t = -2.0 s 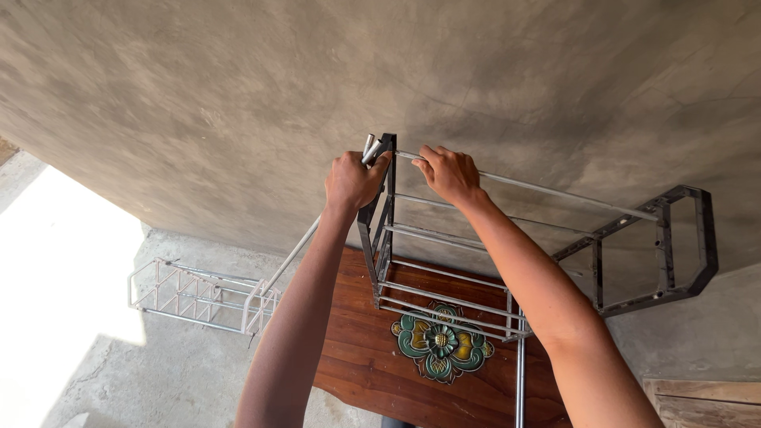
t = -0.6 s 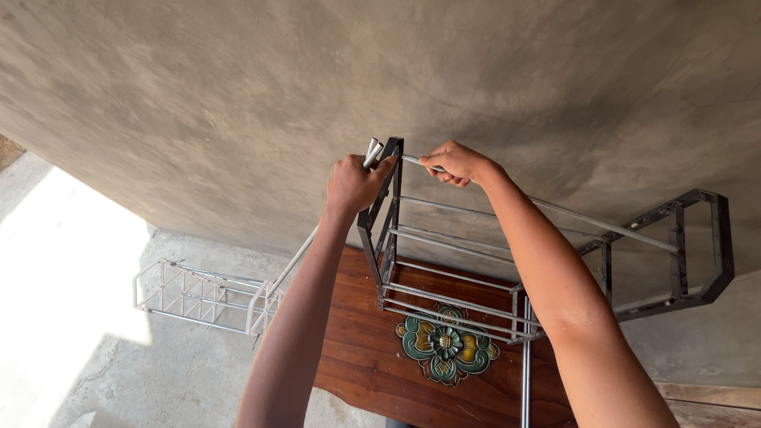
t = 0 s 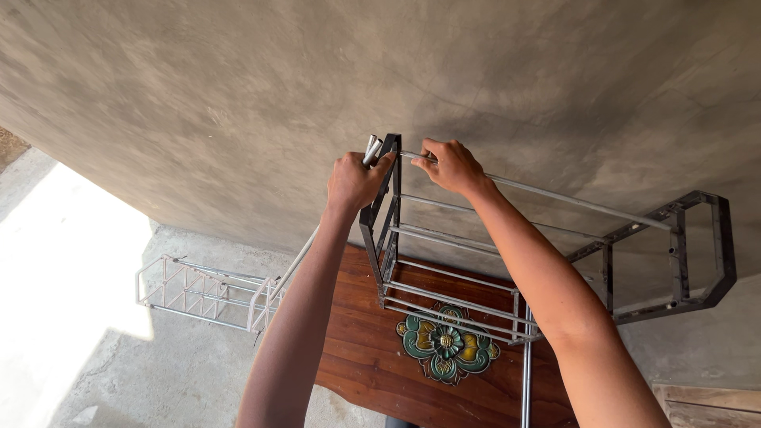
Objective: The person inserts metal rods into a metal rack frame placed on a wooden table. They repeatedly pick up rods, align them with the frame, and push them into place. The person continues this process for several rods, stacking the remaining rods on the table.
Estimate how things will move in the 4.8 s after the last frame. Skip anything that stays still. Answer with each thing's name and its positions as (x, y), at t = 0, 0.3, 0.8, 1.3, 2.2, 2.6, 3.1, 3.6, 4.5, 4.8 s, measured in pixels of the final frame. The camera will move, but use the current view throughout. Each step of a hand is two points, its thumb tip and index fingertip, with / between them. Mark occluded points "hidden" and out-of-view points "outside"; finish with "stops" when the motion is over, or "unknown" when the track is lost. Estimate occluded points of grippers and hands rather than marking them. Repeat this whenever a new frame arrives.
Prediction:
bunch of silver metal rods: (314, 235) (321, 231) (338, 231) (352, 230) (391, 287) (442, 303) (463, 329) (478, 364) outside outside
silver metal rod: (533, 189) (534, 192) (540, 195) (523, 186) (465, 280) (464, 311) (485, 336) (494, 374) outside outside
left hand: (392, 156)/(375, 186) (393, 157)/(373, 187) (391, 156)/(374, 183) (389, 149)/(370, 181) (413, 217)/(410, 239) (468, 250)/(460, 244) (481, 257)/(485, 279) (509, 300)/(505, 320) (547, 359)/(549, 372) (544, 360)/(541, 378)
right hand: (413, 165)/(428, 164) (416, 160)/(427, 166) (429, 150)/(439, 165) (458, 105)/(447, 121) (452, 230)/(437, 220) (463, 265)/(461, 256) (468, 311)/(479, 296) (457, 410)/(457, 379) outside outside

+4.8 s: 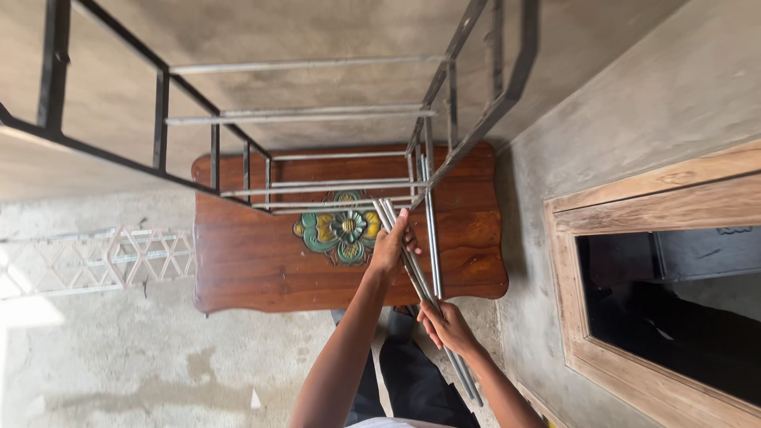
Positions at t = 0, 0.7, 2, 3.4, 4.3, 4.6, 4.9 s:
bunch of silver metal rods: (420, 291) (425, 286) (446, 223) (415, 233) stops
silver metal rod: (427, 289) (429, 284) (448, 221) (412, 234) stops
silver metal rod: (303, 117) (303, 117) (303, 117) (303, 117) (303, 117) (303, 119) (318, 123)
left hand: (404, 211)/(407, 230) (417, 245)/(417, 255) (360, 277)/(362, 282) (330, 226)/(318, 206) (143, 192)/(96, 194) (129, 172)/(134, 171) (142, 170)/(143, 162)
right hand: (426, 303)/(423, 323) (451, 335)/(450, 338) (448, 250)/(459, 246) (418, 250)/(420, 235) (248, 158)/(245, 143) (211, 149)/(206, 129) (207, 144)/(208, 130)

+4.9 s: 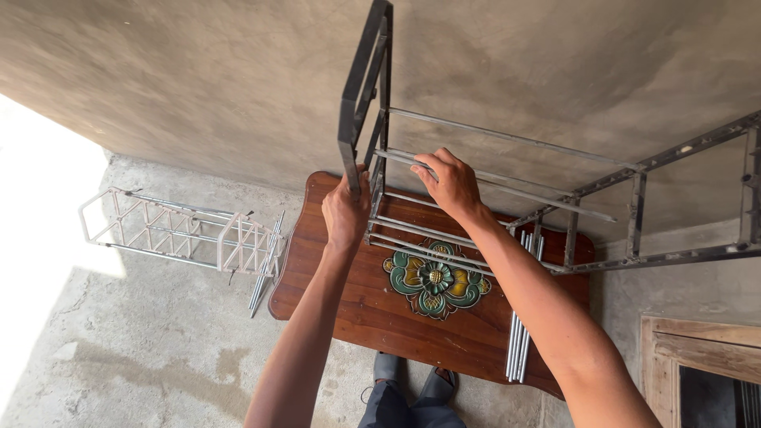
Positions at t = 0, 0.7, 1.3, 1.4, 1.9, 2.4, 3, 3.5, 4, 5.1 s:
black metal rack frame: (487, 190) (485, 191) (488, 190) (488, 191) (490, 198) (492, 197) (485, 198) (485, 198) (485, 198) (502, 218)
silver metal rod: (493, 185) (499, 187) (506, 178) (506, 180) (525, 205) (551, 216) (500, 216) (422, 263) (355, 259) (368, 193)
silver metal rod: (514, 137) (514, 137) (514, 137) (514, 137) (514, 137) (514, 137) (514, 137) (514, 137) (514, 137) (521, 164)
left hand: (364, 174)/(362, 167) (364, 173)/(362, 164) (364, 174)/(360, 165) (363, 173)/(361, 165) (364, 173)/(362, 167) (363, 174)/(363, 167) (365, 195)/(333, 169) (419, 226)/(439, 223) (377, 230)/(384, 224) (375, 177)/(361, 162)
right hand: (413, 171)/(418, 160) (413, 165)/(416, 164) (424, 173)/(427, 163) (426, 175)/(428, 163) (427, 193)/(423, 185) (448, 206)/(443, 209) (466, 187)/(455, 192) (420, 256)/(418, 257) (443, 195)/(447, 190) (440, 149)/(450, 152)

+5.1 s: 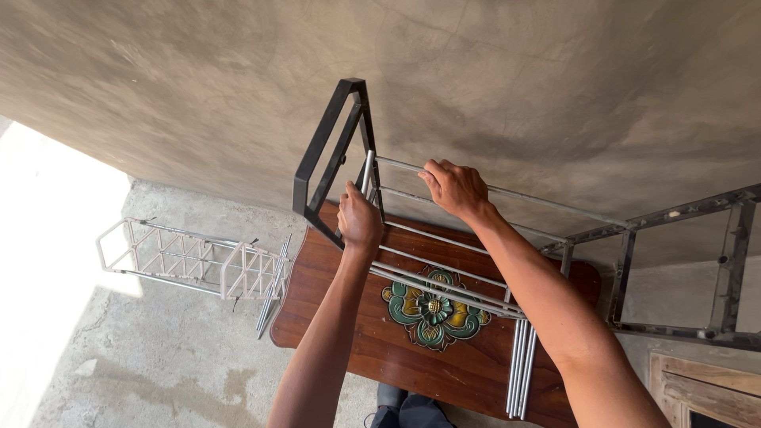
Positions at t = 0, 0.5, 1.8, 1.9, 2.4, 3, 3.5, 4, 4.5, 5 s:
silver metal rod: (356, 214) (356, 214) (360, 211) (361, 210) (379, 227) (423, 258) (405, 291) (344, 277) (330, 267) (317, 270)
silver metal rod: (499, 190) (503, 195) (481, 227) (480, 235) (469, 230) (445, 271) (430, 305) (383, 303) (367, 294) (355, 294)
left hand: (359, 200)/(347, 185) (358, 202)/(355, 198) (364, 203)/(356, 191) (363, 197)/(352, 182) (392, 190)/(381, 179) (456, 215)/(447, 221) (435, 239)/(423, 263) (349, 250)/(357, 255) (345, 217)/(324, 190) (327, 216)/(323, 200)
right hand: (421, 174)/(432, 177) (428, 173)/(436, 188) (402, 208)/(407, 212) (408, 205)/(410, 210) (435, 193)/(434, 199) (437, 257)/(440, 244) (445, 300)/(444, 299) (544, 343)/(573, 345) (546, 325)/(546, 321) (547, 312)/(549, 308)

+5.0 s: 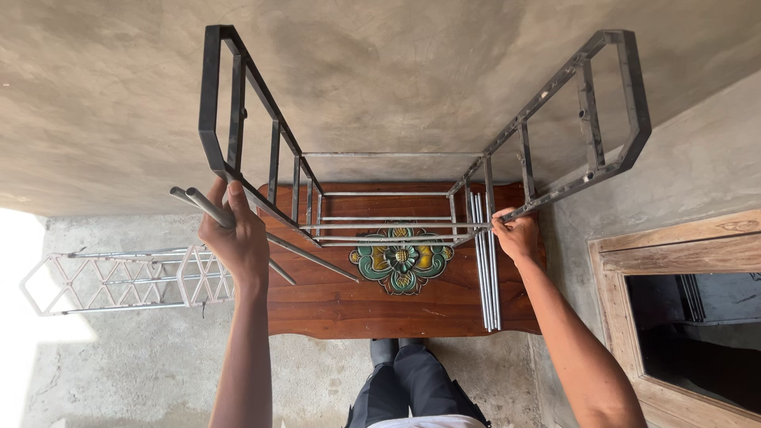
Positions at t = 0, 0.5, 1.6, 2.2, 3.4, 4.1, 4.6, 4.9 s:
silver metal rod: (247, 241) (244, 248) (418, 289) (459, 320) (485, 276) (469, 265) stops
silver metal rod: (271, 238) (268, 245) (424, 287) (466, 317) (490, 274) (465, 268) (465, 263) (466, 261)
left hand: (236, 183)/(230, 170) (230, 192)/(223, 175) (410, 232)/(416, 254) (448, 278)/(462, 300) (415, 330)/(415, 329) (403, 340)/(403, 339) (445, 335)/(441, 320) (457, 337)/(463, 320)
right hand: (494, 220)/(495, 216) (492, 214)/(493, 211) (417, 316)/(419, 308) (475, 353)/(479, 364) (478, 281)/(484, 282) (463, 269)/(470, 269) stops

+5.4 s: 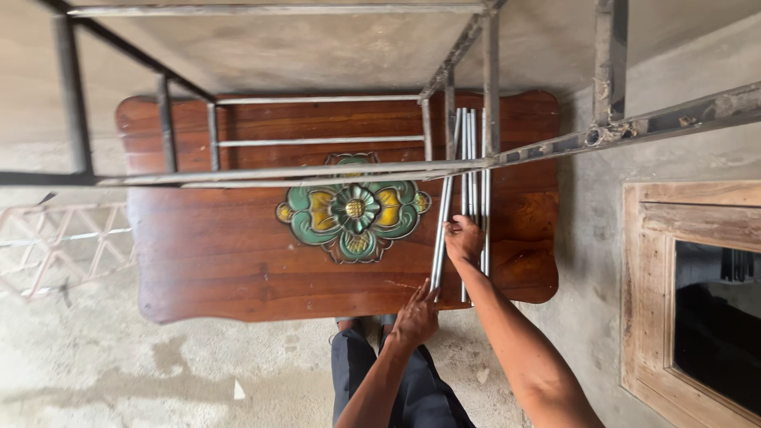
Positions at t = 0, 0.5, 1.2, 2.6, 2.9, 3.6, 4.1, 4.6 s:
black metal rack frame: (312, 95) (312, 95) (312, 95) (302, 112) (299, 111) (300, 109) (294, 113) (289, 121)
silver metal rod: (448, 208) (427, 206) stops
silver metal rod: (444, 208) (423, 206) stops
left hand: (434, 310)/(435, 286) (327, 275)/(315, 258) (13, 201)/outside (42, 172)/(62, 206) (49, 172)/(65, 206) (69, 165)/(99, 199) (69, 169)/(100, 202) (16, 228)/outside
right hand: (446, 222)/(454, 219) (419, 234)/(427, 241) (153, 228)/(141, 189) (135, 208)/(168, 200) (137, 208)/(170, 200) (158, 201)/(179, 206) (152, 208)/(178, 204) (334, 238)/(345, 234)

